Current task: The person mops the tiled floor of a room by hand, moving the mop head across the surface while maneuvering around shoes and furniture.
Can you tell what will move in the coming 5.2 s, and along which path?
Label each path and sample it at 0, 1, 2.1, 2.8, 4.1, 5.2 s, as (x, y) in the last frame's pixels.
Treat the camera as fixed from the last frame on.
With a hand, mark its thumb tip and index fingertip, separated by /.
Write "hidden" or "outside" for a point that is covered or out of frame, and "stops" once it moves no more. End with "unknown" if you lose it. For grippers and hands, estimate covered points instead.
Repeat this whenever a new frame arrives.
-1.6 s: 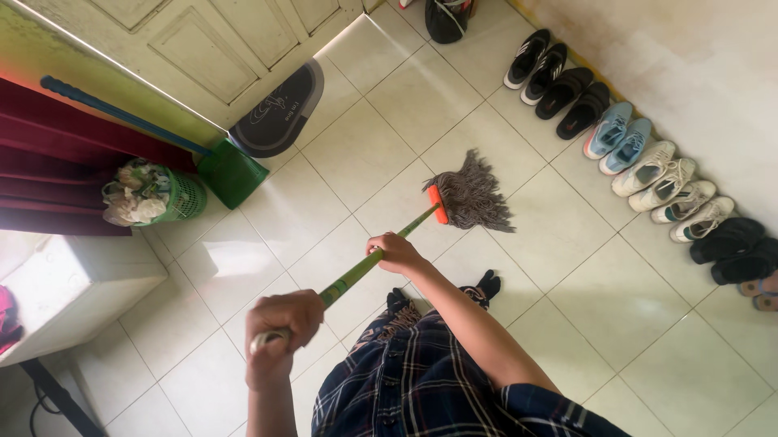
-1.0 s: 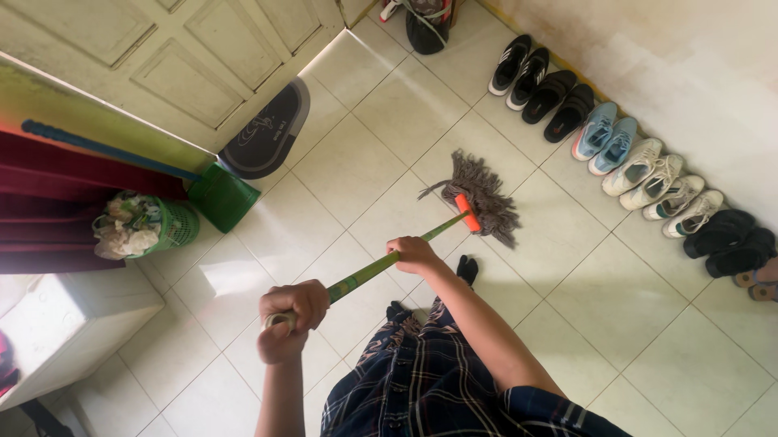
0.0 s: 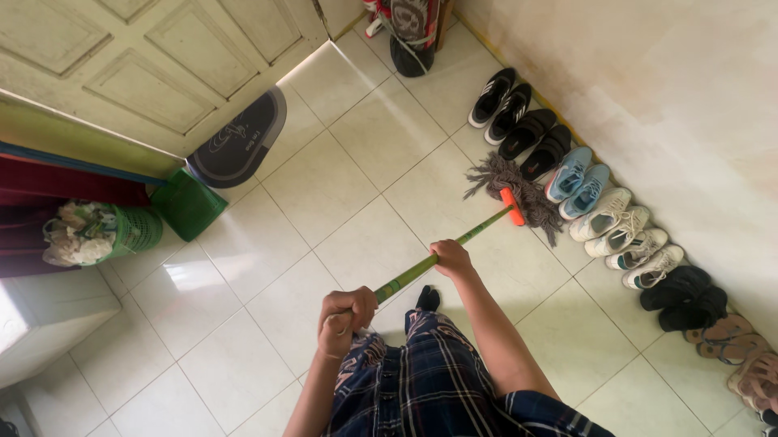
string mop with green handle and orange clamp: (474, 232) (335, 316) (507, 325) (374, 314) (419, 219) (301, 214)
left hand: (344, 313)/(351, 326) (74, 389)/(100, 387) (373, 417)/(389, 418) outside (280, 319)/(316, 319) (132, 313)/(146, 321)
right hand: (437, 256)/(434, 258) (312, 303)/(305, 301) (462, 318)/(464, 319) (357, 312)/(357, 314) (417, 245)/(416, 246) (307, 243)/(303, 247)

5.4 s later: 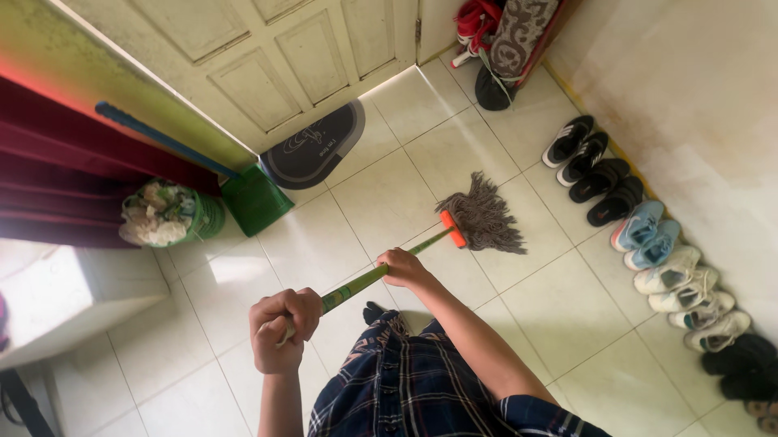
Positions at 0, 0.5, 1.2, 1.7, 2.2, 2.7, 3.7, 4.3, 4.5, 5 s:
string mop with green handle and orange clamp: (422, 246) (424, 225) (499, 181) (456, 158) (368, 153) (386, 145) (498, 44) (502, 48) (485, 58) (409, 88)
left hand: (279, 320)/(295, 331) (280, 281)/(291, 289) (414, 224)/(418, 233) (361, 200)/(363, 217) (232, 190)/(239, 208) (233, 177)/(245, 192) (433, 63)/(428, 84) (458, 78)/(453, 91) (428, 79)/(420, 95) (297, 98)/(294, 123)
right hand: (389, 270)/(382, 273) (396, 249)/(393, 251) (470, 215)/(469, 216) (427, 197)/(424, 200) (349, 196)/(344, 196) (363, 181)/(360, 181) (458, 97)/(460, 103) (463, 103)/(467, 107) (446, 109)/(451, 116) (375, 134)/(384, 143)

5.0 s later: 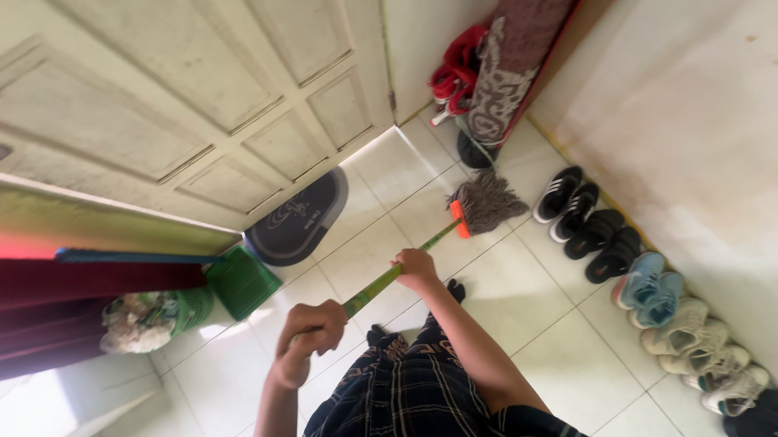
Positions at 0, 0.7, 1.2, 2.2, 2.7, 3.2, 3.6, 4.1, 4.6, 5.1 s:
string mop with green handle and orange clamp: (429, 244) (403, 273) (493, 226) (528, 234) (439, 289) (384, 312) (394, 262) (387, 190) (380, 199) (313, 243)
left hand: (320, 332)/(316, 349) (247, 404)/(255, 404) (413, 310)/(418, 331) (478, 339)/(474, 350) outside outside (291, 413)/(311, 411) (312, 297)/(328, 304) (308, 293)/(317, 303) (192, 388)/(213, 394)
right hand: (393, 264)/(403, 271) (365, 297)/(376, 304) (456, 257)/(464, 258) (487, 272)/(500, 275) (407, 318)/(418, 321) (370, 340)/(379, 340) (386, 295)/(390, 295) (386, 237)/(389, 236) (380, 244)/(388, 244) (315, 285)/(323, 285)

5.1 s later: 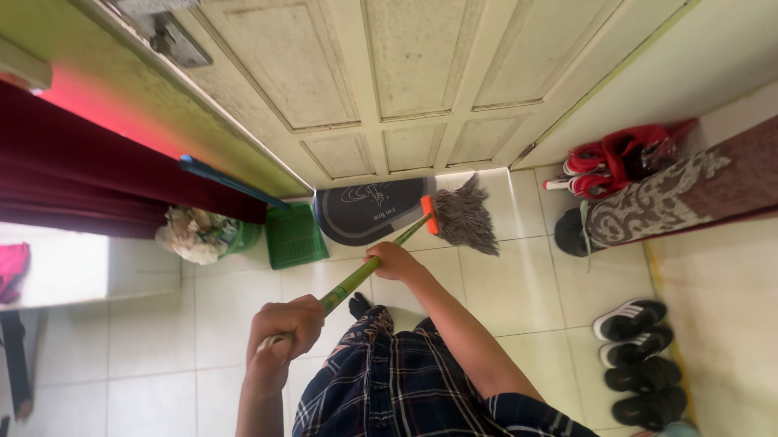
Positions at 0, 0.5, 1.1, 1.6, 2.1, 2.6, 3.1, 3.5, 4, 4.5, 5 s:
string mop with green handle and orange clamp: (406, 234) (385, 230) (448, 184) (465, 185) (379, 216) (361, 267) (406, 325) (445, 362) (409, 361) (268, 366) (196, 379)
left hand: (286, 345)/(287, 350) (204, 319)/(222, 326) (329, 223)/(342, 243) (358, 226)/(358, 238) (242, 299)/(248, 312) (174, 321)/(179, 330) (229, 352)/(233, 364) (296, 401)/(299, 412) outside outside outside
right hand: (367, 263)/(374, 266) (359, 255)/(353, 255) (419, 220)/(420, 222) (434, 222)/(432, 223) (354, 247)/(362, 250) (346, 281)/(347, 283) (377, 318)/(379, 322) (401, 338)/(412, 350) (378, 349)/(385, 356) (260, 361)/(269, 364) (213, 378)/(215, 381)

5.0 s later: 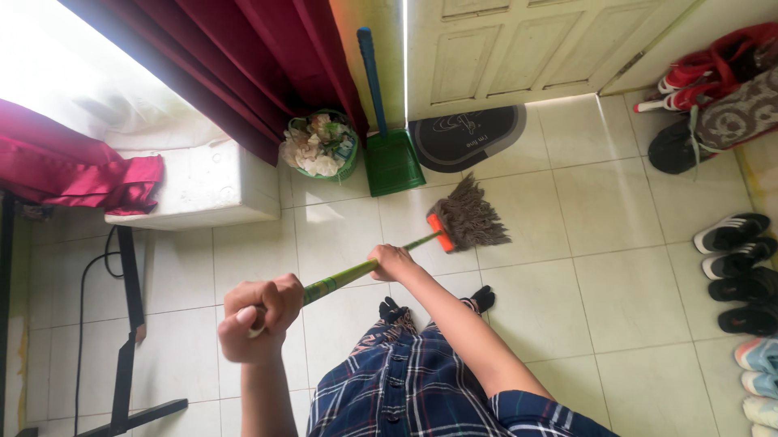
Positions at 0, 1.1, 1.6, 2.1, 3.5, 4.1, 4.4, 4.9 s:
string mop with green handle and orange clamp: (412, 245) (532, 172) (511, 201) (440, 251) (605, 307) (541, 325) (492, 343) (475, 363)
left hand: (246, 314)/(264, 325) (461, 242)/(459, 250) (439, 273)/(437, 287) (293, 323)/(311, 339) (531, 363)/(520, 367) (457, 429)/(455, 433) outside outside
right hand: (378, 268)/(379, 271) (483, 211)/(489, 213) (470, 239)/(474, 238) (394, 271)/(404, 276) (538, 311)/(542, 309) (464, 321)/(474, 326) (421, 330)/(433, 336) (416, 340)/(423, 347)

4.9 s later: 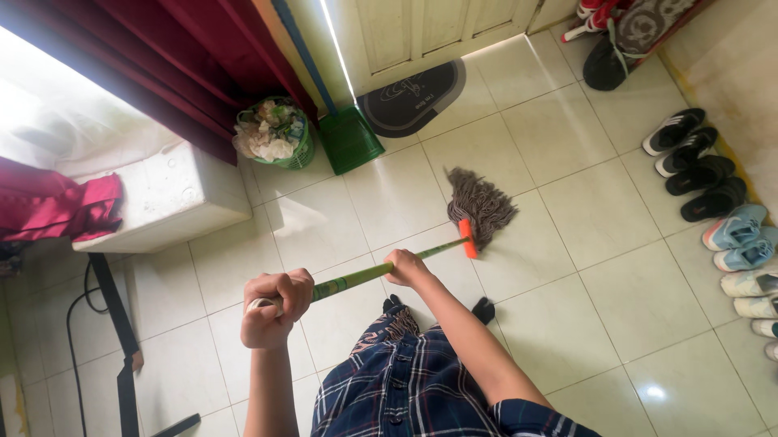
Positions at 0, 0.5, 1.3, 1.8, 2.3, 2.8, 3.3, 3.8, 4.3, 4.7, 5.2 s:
string mop with green handle and orange clamp: (427, 252) (514, 266) (569, 292) (497, 327) (477, 369) (549, 362) (647, 349) (672, 352) (605, 378) (540, 416) (531, 429)
left hand: (273, 310)/(285, 312) (397, 316)/(398, 320) (504, 378)/(493, 387) outside outside outside outside outside outside outside outside
right hand: (388, 269)/(395, 273) (456, 276)/(463, 283) (512, 313)/(515, 310) (438, 332)/(445, 334) (419, 356)/(425, 361) (485, 351)/(485, 355) (575, 347)/(575, 345) (587, 346)/(588, 346) (528, 366)/(527, 366) (468, 394)/(472, 398) (460, 399)/(466, 404)

